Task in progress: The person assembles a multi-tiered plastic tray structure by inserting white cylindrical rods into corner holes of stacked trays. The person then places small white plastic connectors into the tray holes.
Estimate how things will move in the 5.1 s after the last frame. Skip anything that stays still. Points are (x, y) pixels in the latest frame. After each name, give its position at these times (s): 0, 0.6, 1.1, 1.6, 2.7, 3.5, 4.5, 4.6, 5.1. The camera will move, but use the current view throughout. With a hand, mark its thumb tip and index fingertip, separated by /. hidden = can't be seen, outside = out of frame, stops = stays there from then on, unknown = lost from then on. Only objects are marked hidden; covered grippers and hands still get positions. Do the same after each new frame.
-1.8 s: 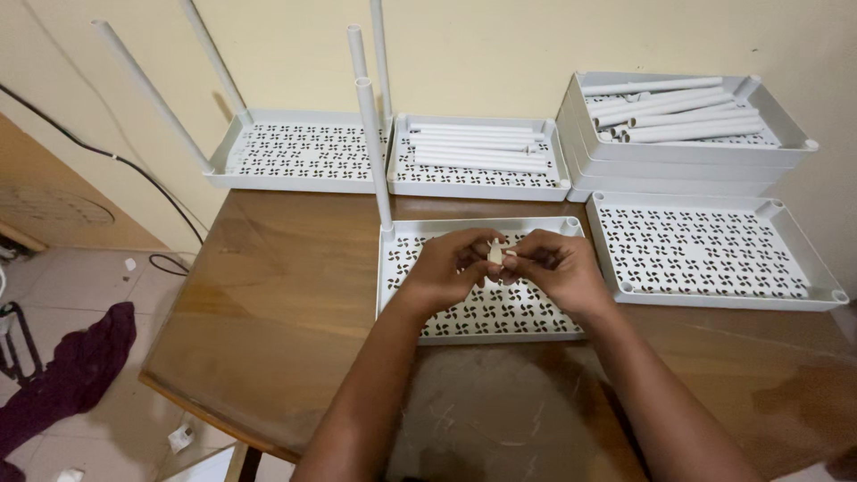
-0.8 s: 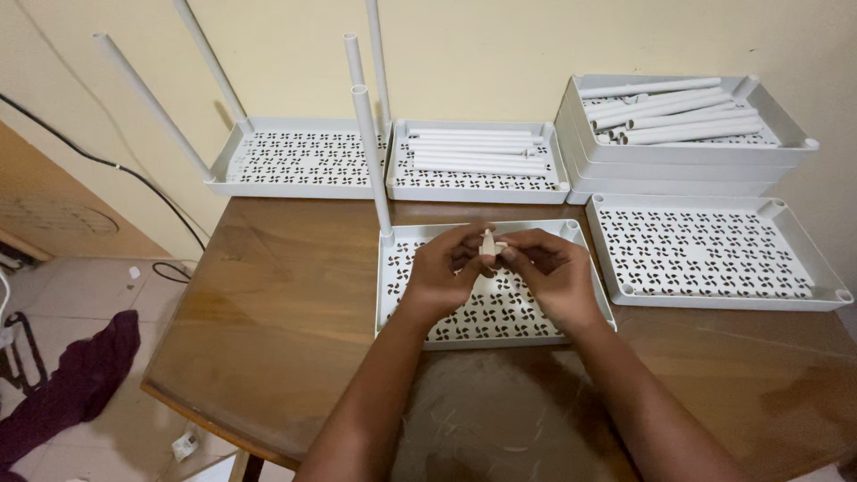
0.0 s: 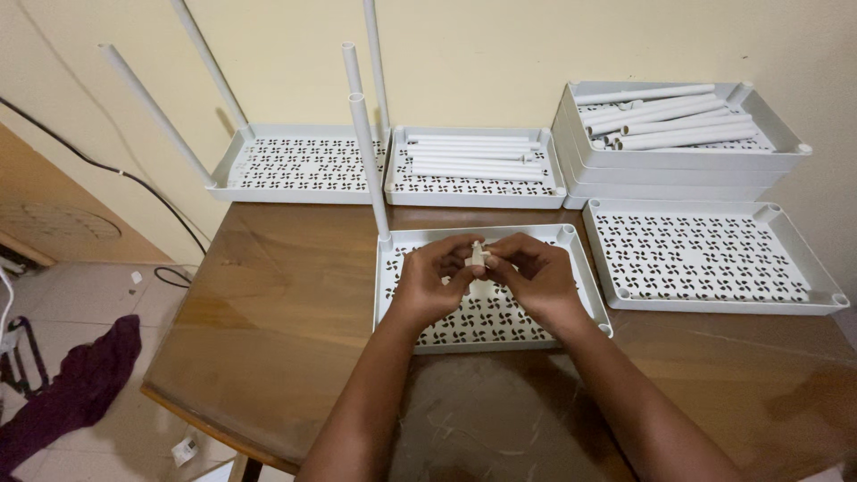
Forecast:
small white plastic connector: (475, 256) (475, 261) (478, 260) (480, 261) (486, 267) (486, 267) (479, 260) (473, 260) (444, 259)
small white plastic connector: (486, 256) (483, 262) (486, 261) hidden (493, 267) (495, 272) hidden hidden (479, 295)
left hand: (481, 271)/(481, 241) (487, 272)/(484, 244) (488, 273)/(486, 242) (481, 276)/(481, 247) (498, 277)/(492, 251) (484, 277)/(486, 256) (487, 275)/(496, 253) (489, 272)/(493, 255) (439, 264)/(446, 261)
right hand: (490, 260)/(487, 257) (489, 269)/(484, 266) (492, 262)/(494, 266) (484, 266)/(486, 267) (496, 262)/(501, 256) (499, 262)/(497, 260) (499, 257)/(499, 258) (500, 257)/(499, 260) (477, 302)/(484, 291)

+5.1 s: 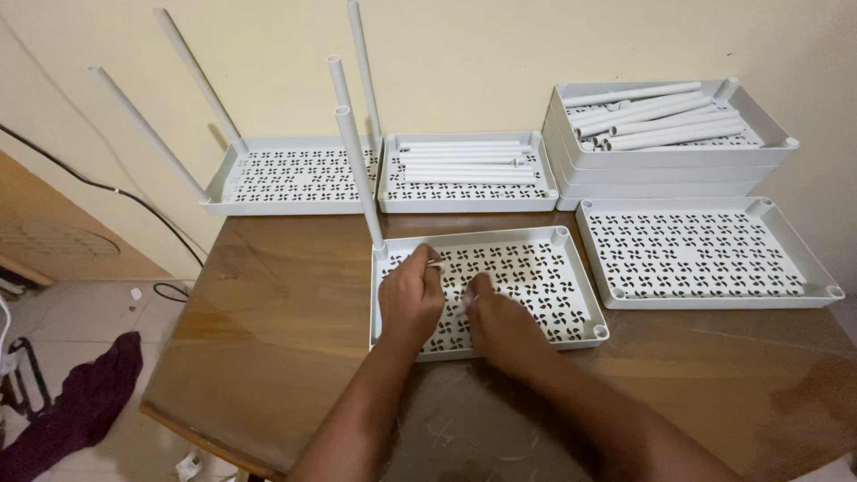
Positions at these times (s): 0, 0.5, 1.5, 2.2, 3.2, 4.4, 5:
white perforated tray with one upright rod: (485, 292) (487, 261) (488, 256) (489, 254) (487, 257) stops
small white plastic connector: (434, 262) (442, 267) (459, 277) (467, 291) (422, 297) (388, 300) (384, 294)
small white plastic connector: (470, 297) (484, 280) (512, 246) (500, 252) (480, 281) (479, 288) (477, 289)
left hand: (428, 268)/(436, 265) (455, 260)/(457, 262) (466, 281)/(463, 270) (469, 294)/(468, 283) (429, 308)/(438, 294) (395, 313)/(399, 299) (392, 311)/(394, 294)
right hand: (469, 304)/(475, 293) (464, 267)/(473, 257) (521, 240)/(526, 242) (508, 246)/(510, 247) (487, 270)/(492, 270) stops

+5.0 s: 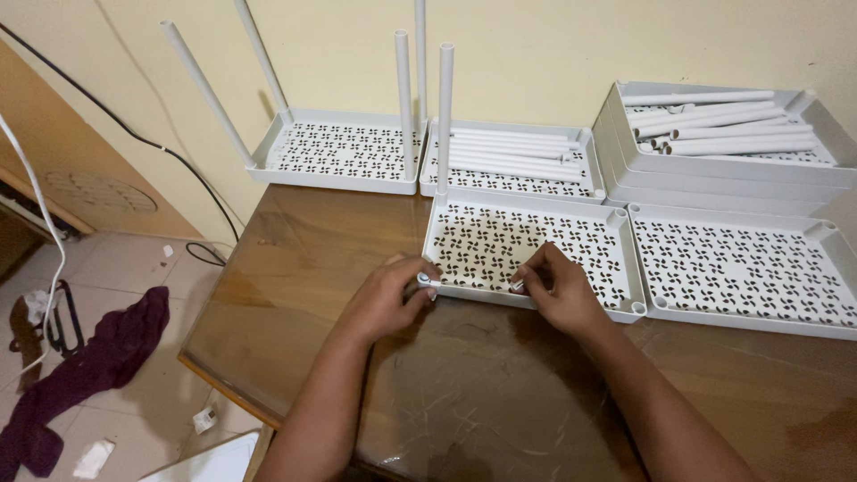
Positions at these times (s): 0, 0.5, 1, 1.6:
left hand: (430, 295)/(434, 278) (448, 293)/(448, 279) (456, 298)/(452, 280) (470, 288)/(465, 285)

